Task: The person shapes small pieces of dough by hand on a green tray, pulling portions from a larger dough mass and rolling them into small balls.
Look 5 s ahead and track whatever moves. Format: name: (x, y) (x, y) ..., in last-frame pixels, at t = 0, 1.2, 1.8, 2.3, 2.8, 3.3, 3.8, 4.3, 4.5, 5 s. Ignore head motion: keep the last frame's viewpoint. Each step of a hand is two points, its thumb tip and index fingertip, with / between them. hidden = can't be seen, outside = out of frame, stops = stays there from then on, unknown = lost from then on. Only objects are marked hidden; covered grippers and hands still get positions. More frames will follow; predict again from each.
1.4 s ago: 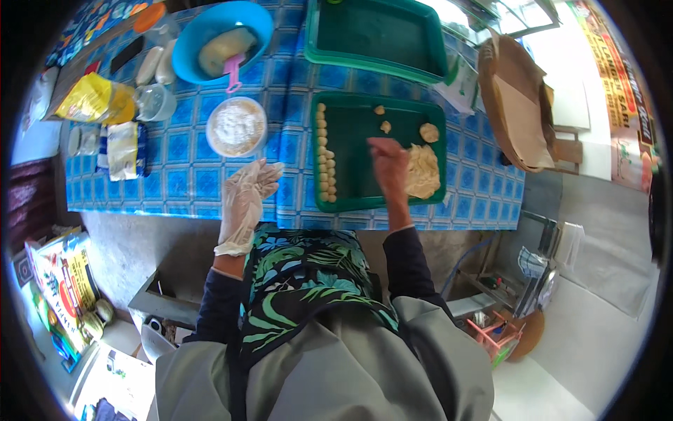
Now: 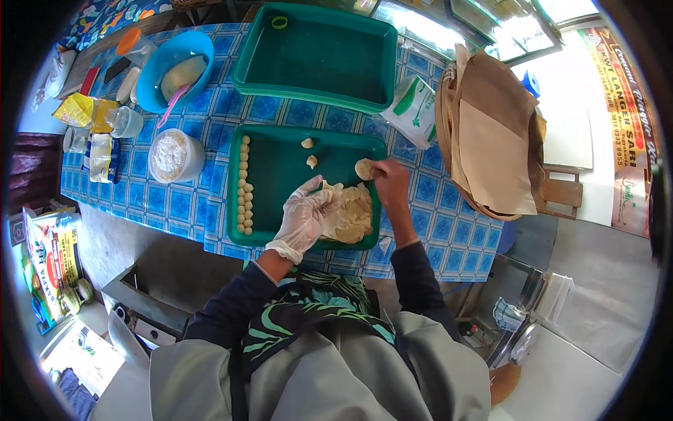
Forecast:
small dough ball: hidden (343, 168) (340, 172) (335, 178) (329, 173) (320, 183) (316, 183) (312, 189) (307, 189) (296, 191)
left hand: (324, 190)/(328, 183) (335, 163)/(337, 156) (334, 171)/(336, 167) (334, 177)/(336, 173) (324, 172)/(328, 165) (313, 178)/(317, 174) (318, 196)/(309, 175) (307, 194)/(310, 183) (305, 202)/(303, 183) (287, 197)/(292, 188)
right hand: (366, 177)/(367, 172) (350, 169)/(349, 166) (347, 174)/(341, 166) (340, 174)/(335, 173) (365, 167)/(362, 162) (325, 187)/(326, 181) (323, 181)/(323, 177) (314, 190)/(313, 184) (309, 192)/(310, 184) (298, 203)/(288, 191)

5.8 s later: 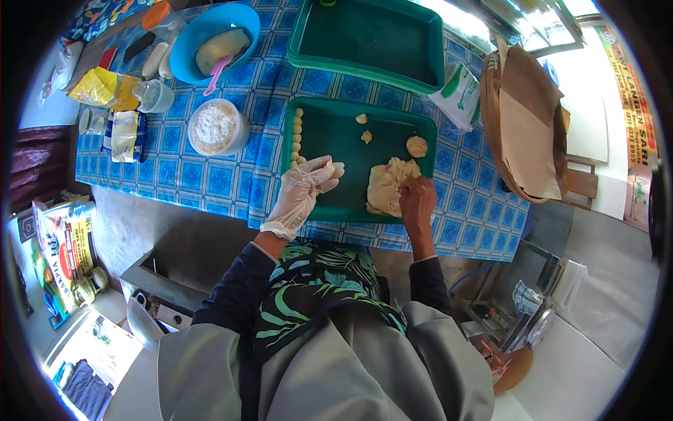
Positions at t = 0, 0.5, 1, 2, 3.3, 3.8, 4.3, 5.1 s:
small dough ball: (338, 168) (318, 159) hidden hidden hidden hidden hidden (303, 155)
small dough ball: hidden hidden hidden hidden (380, 169) (356, 171) (369, 169) (377, 166)
left hand: (328, 167)/(332, 163) (318, 148)/(330, 157) (235, 149)/(246, 150) (285, 162)/(291, 162) (368, 176)/(376, 175) (349, 168)/(348, 162) (361, 164)/(357, 153) (376, 172)/(376, 159)
right hand: (407, 186)/(404, 181) (328, 157)/(329, 144) (299, 150)/(297, 144) (339, 169)/(340, 165) (391, 174)/(388, 172) (395, 147)/(396, 144) (387, 142)/(389, 140) (380, 167)/(378, 162)

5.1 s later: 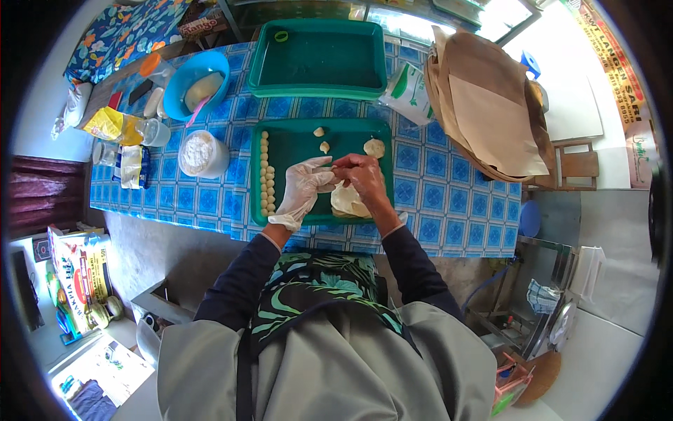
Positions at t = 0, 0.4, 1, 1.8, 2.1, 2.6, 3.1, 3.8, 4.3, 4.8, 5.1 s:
small dough ball: (333, 168) (313, 171) (305, 164) (315, 166) (312, 172) (308, 168) (292, 163) (273, 158) stops
left hand: (330, 172)/(332, 163) (311, 169)/(313, 165) (303, 168)/(307, 163) (315, 172)/(320, 163) (312, 174)/(317, 171) (310, 171)/(313, 164) (297, 175)/(304, 173) (241, 185)/(238, 173) (237, 184)/(242, 179) (243, 189)/(244, 182) (241, 188)/(242, 180)
right hand: (336, 169)/(336, 165) (358, 192)/(360, 189) (376, 151)/(376, 147) (324, 169)/(324, 168) (321, 177)/(322, 171) (320, 173)/(320, 168) (307, 177)/(306, 175) (287, 159)/(282, 154) (286, 166)/(282, 161) (288, 166)/(284, 154) (305, 168)/(301, 156)

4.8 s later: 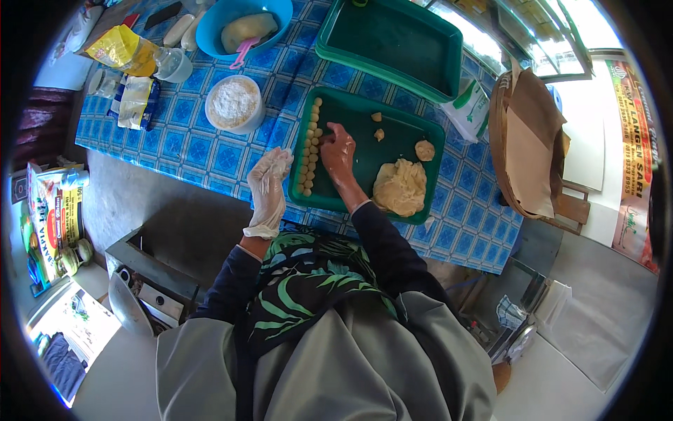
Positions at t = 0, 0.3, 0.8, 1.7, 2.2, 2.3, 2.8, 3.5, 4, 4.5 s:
small dough ball: hidden hidden hidden (352, 171) (358, 168) (355, 169) (344, 158) (332, 146) (318, 140) (318, 140)
left hand: (283, 158)/(281, 149) (283, 157)/(281, 146) (290, 159)/(290, 148) (336, 161)/(342, 160) (347, 171)/(354, 159) (347, 172)/(354, 162) (333, 172)/(335, 159) (295, 170)/(288, 147) (262, 169)/(260, 153) (327, 167)/(335, 165)
right hand: (331, 141)/(328, 126) (351, 149)/(350, 136) (320, 140)/(321, 140) (406, 165)/(408, 160) (388, 168)/(386, 166) (372, 170)/(370, 165) (342, 166)/(341, 162) (335, 143)/(331, 140) (329, 141)/(330, 129) (406, 157)/(401, 144)

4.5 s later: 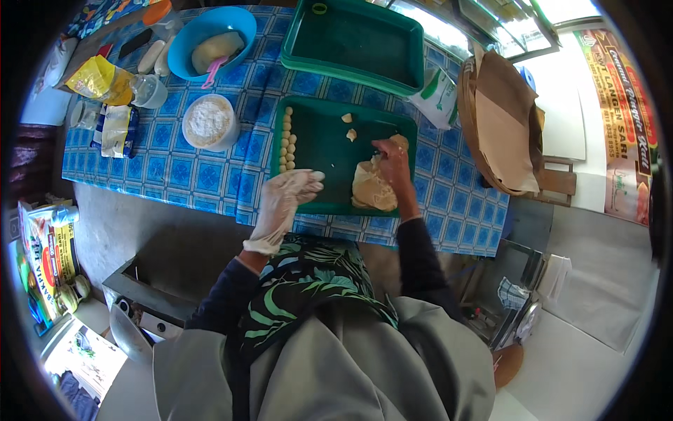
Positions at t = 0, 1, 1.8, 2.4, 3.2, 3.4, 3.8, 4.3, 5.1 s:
left hand: (300, 173)/(308, 169) (376, 184)/(380, 183) (322, 175)/(329, 175) (341, 164)/(342, 159) (340, 163)/(344, 158) (346, 168)/(349, 162) (348, 174)/(346, 164) (342, 173)/(343, 166) (337, 168)/(342, 161)
right hand: (378, 153)/(371, 141) (381, 155)/(380, 154) (396, 125)/(394, 124) (372, 160)/(371, 156) (362, 157)/(358, 157) (356, 170)/(354, 164) (376, 186)/(377, 184) (374, 182)/(374, 179) (399, 168)/(394, 159)

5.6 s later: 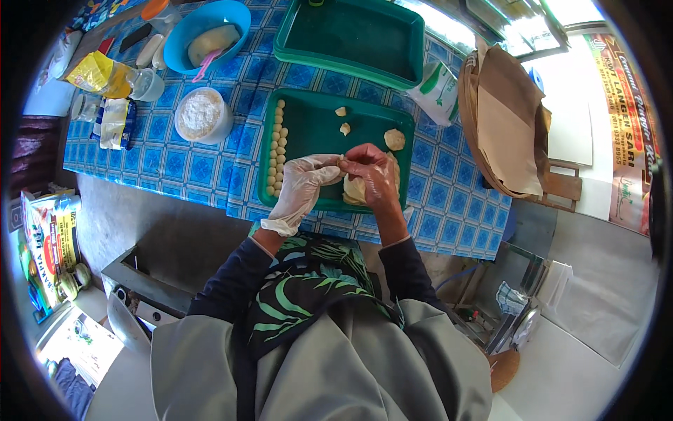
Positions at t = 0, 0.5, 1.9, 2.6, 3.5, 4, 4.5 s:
small dough ball: (343, 163) (338, 168) hidden hidden hidden (285, 123) (285, 123)
left hand: (334, 168)/(340, 159) (328, 165)/(333, 162) (316, 175)/(315, 143) (299, 154)/(302, 151) (251, 163)/(258, 154) (324, 181)/(332, 183) (356, 186)/(365, 189)
right hand: (343, 161)/(344, 154) (340, 174)/(342, 167) (324, 152)/(321, 149) (306, 159)/(305, 152) (302, 121)/(299, 121) (346, 165)/(346, 159) (366, 174)/(366, 171)

